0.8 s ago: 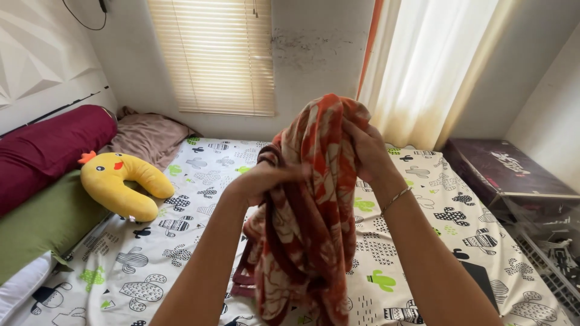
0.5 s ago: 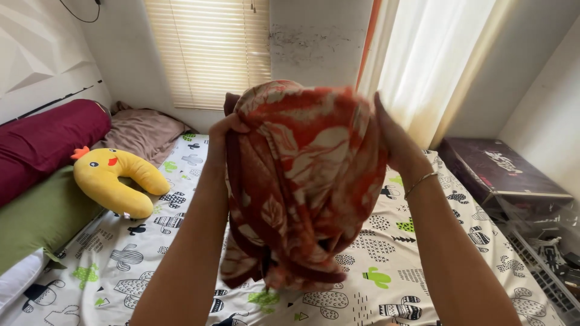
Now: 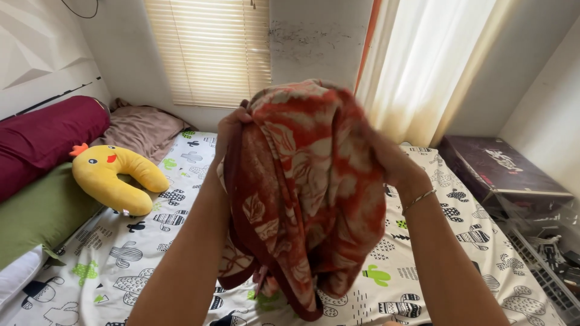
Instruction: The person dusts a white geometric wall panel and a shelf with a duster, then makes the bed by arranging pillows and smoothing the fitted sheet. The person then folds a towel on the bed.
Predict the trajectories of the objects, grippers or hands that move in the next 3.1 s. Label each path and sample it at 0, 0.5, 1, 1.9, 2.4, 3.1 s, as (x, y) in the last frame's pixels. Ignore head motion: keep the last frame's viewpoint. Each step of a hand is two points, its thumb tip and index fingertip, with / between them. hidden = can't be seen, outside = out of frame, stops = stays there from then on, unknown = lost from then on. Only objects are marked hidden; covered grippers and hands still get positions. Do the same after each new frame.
orange and white floral towel: (301, 192) (303, 170) (302, 222) (291, 241) stops
left hand: (254, 127)/(274, 118) (304, 104)/(295, 96) (282, 207)/(282, 197) (268, 250)/(236, 247) (264, 289)/(271, 276) (224, 240)/(231, 254)
right hand: (357, 115)/(345, 134) (332, 86)/(332, 109) (312, 182)/(324, 199) (320, 241)/(321, 226) (334, 276)/(330, 253) (334, 255)/(336, 238)

